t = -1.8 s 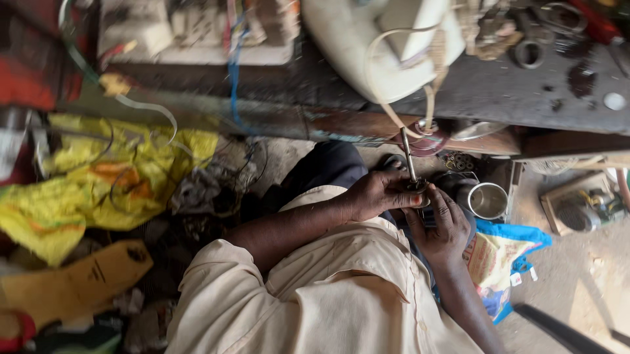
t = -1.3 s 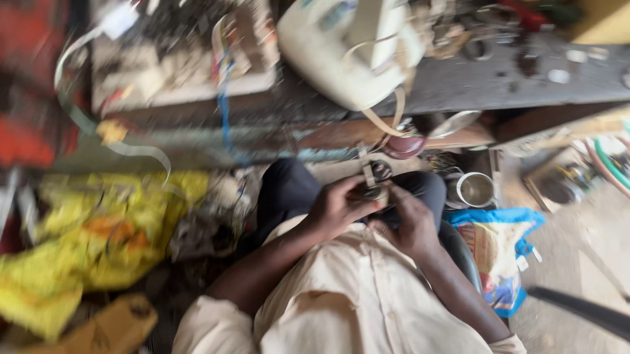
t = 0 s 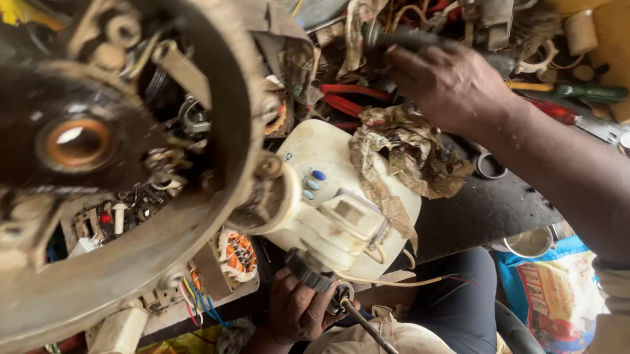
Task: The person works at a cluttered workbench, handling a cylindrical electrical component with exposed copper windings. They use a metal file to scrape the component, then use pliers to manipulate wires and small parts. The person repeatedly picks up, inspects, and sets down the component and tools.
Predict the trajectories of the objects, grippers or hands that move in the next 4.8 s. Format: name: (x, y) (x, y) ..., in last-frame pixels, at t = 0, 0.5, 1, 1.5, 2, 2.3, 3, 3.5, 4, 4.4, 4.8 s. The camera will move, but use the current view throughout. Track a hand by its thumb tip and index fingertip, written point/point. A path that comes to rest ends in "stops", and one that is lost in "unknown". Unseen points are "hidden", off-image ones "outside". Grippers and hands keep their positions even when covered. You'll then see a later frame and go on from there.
cylindrical motor rotor with shaft: (340, 298) (332, 303) (338, 295) (468, 257) (468, 227) (468, 223) (468, 222) (462, 221) stops
flat metal file: (418, 41) (481, 140) (533, 224) (578, 296) (509, 257) (502, 265) (505, 223) (497, 249) (519, 239) (484, 228) (494, 249)
left hand: (353, 304)/(330, 278) (338, 301)/(325, 277) (357, 301)/(333, 274) (472, 268)/(477, 233) (469, 242)/(465, 212) (472, 239)/(460, 207) (477, 239)/(459, 206) (472, 239)/(457, 204) (469, 232)/(465, 196) (465, 234)/(461, 193) (468, 240)/(457, 196)

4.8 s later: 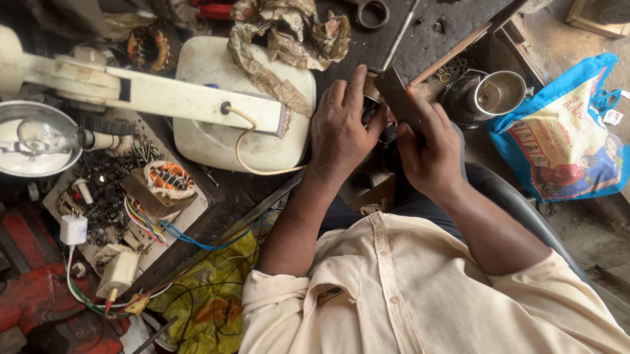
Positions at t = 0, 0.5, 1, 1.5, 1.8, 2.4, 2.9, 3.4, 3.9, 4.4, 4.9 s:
cylindrical motor rotor with shaft: (373, 87) (376, 93) (375, 127) (360, 154) (351, 169) (352, 183) (339, 191) (352, 198) (331, 216) (313, 223) (343, 252)
flat metal file: (399, 100) (427, 112) (457, 150) (397, 178) (397, 198) (374, 156) (420, 201) (398, 213) (406, 135) (303, 48) (303, 48)
left hand: (387, 107)/(358, 66) (389, 106)/(360, 67) (350, 123)/(369, 94) (356, 162)/(351, 121) (358, 170)/(341, 129) (358, 179)/(335, 140) (313, 181)/(346, 151) (324, 179)/(362, 161) (313, 201)/(347, 182) (329, 208)/(329, 181) (373, 233)/(347, 191)
right hand: (406, 121)/(411, 84) (427, 131)/(438, 100) (446, 162)/(467, 136) (405, 179)/(410, 153) (404, 186)/(408, 163) (395, 175)/(391, 149) (427, 195)/(439, 173) (406, 201)/(402, 181) (415, 135)/(419, 97) (377, 85)/(379, 62) (387, 222)/(383, 177)

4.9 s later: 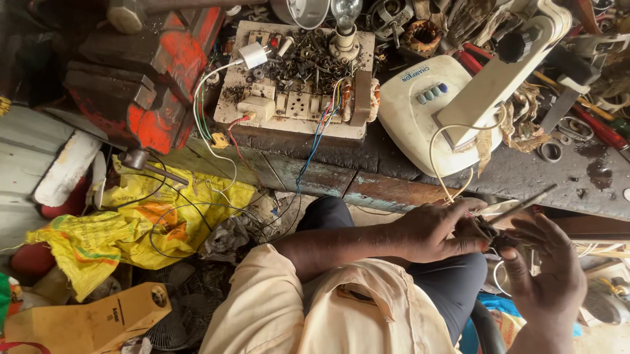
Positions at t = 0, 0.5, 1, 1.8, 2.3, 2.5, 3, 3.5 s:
cylindrical motor rotor with shaft: (474, 231) (497, 209) (604, 156) (574, 153) (596, 146) stops
motor stator with copper windings: (361, 98) (361, 98) (361, 98) (370, 98) (414, 149) (431, 161) (435, 174) (500, 199)
left hand: (477, 248)/(479, 207) (501, 227)/(497, 200) (380, 142)/(340, 79) (369, 121)/(366, 69) (378, 141)/(422, 133) (392, 164)/(439, 149) (401, 170)/(443, 158) (482, 200)/(513, 182)
right hand: (502, 249)/(537, 219) (481, 218)/(522, 204) (580, 165)/(614, 154) (570, 172)/(621, 157) (421, 217)/(447, 196) (410, 215)/(433, 198) (429, 249)/(435, 248) (463, 228)/(584, 241)

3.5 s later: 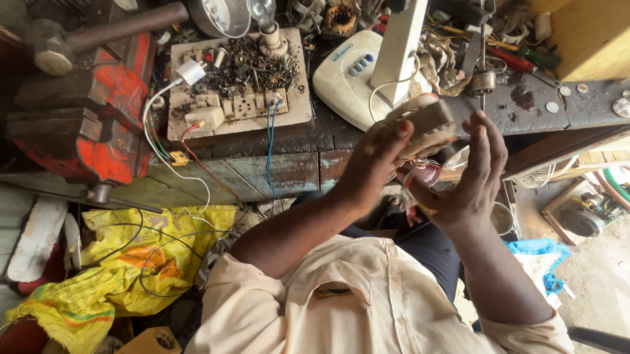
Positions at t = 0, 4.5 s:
motor stator with copper windings: (421, 128) outside
left hand: (405, 128)/(430, 115) outside
right hand: (404, 166)/(481, 132) outside

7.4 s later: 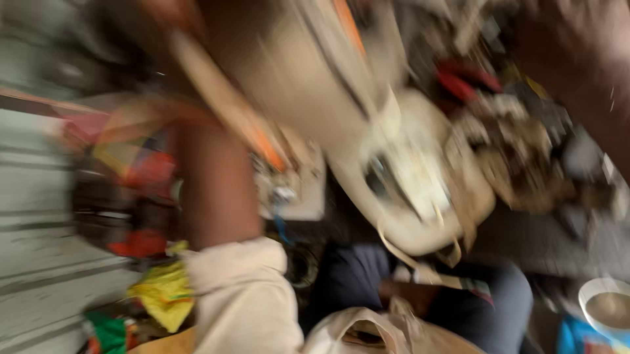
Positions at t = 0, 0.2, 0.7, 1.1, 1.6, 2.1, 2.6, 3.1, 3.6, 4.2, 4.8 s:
motor stator with copper windings: (285, 69) (282, 52) (335, 38) (359, 64) (375, 67) (368, 64) (341, 54) (330, 49) (349, 55) (340, 56) (330, 43)
small black-handled hammer: hidden hidden (552, 63) (501, 113) (542, 25) (567, 45) (469, 15) outside outside (472, 20) (582, 13)
left hand: (184, 54)/(303, 22) (163, 29)/(296, 8) (280, 75)/(333, 4) (322, 100)/(363, 43) (338, 109)/(373, 56) (341, 110)/(375, 38) (328, 111)/(349, 8) (327, 102)/(338, 0) (334, 112)/(347, 15) (327, 112)/(345, 15) (325, 102)/(335, 11)
right hand: (516, 31)/(534, 5) (501, 10)/outside (527, 89)/(521, 73) (460, 154)/(463, 118) (450, 138)/(455, 83) (497, 140)/(511, 88) (447, 142)/(453, 81) (464, 123)/(477, 71) (461, 123)/(475, 70) (469, 118)/(480, 69) (493, 130)/(508, 90)

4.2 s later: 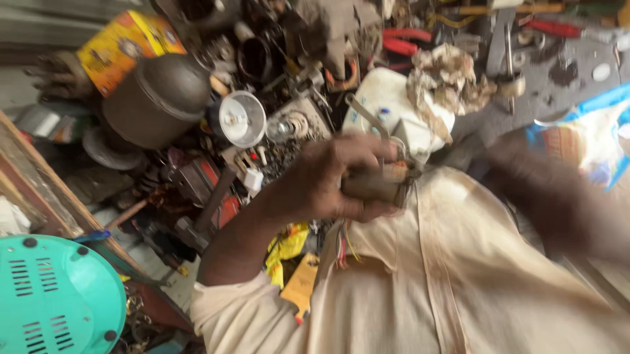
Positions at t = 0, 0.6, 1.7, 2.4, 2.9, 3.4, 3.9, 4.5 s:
cylindrical motor rotor with shaft: (510, 87) (510, 87) (510, 87) (510, 87) (510, 87) (554, 83) outside (624, 93)
motor stator with copper windings: (379, 178) (368, 175) (357, 173) (389, 168) (401, 178) (417, 178) (415, 163) (447, 160)
small black-handled hammer: (477, 162) (558, 81) (561, 99) (591, 39) outside stops
left hand: (388, 214)/(372, 160) (385, 214)/(362, 158) (381, 200)/(346, 153) (383, 155)/(342, 151) (389, 170)/(349, 154) (402, 168)/(368, 152) (390, 156)/(357, 142) (426, 161)/(397, 125)
right hand: (494, 159)/(486, 113) (517, 140)/(515, 99) (561, 113)/(591, 70) (573, 73)/(595, 36) (555, 116)/(588, 74) (554, 108)/(581, 81) outside outside

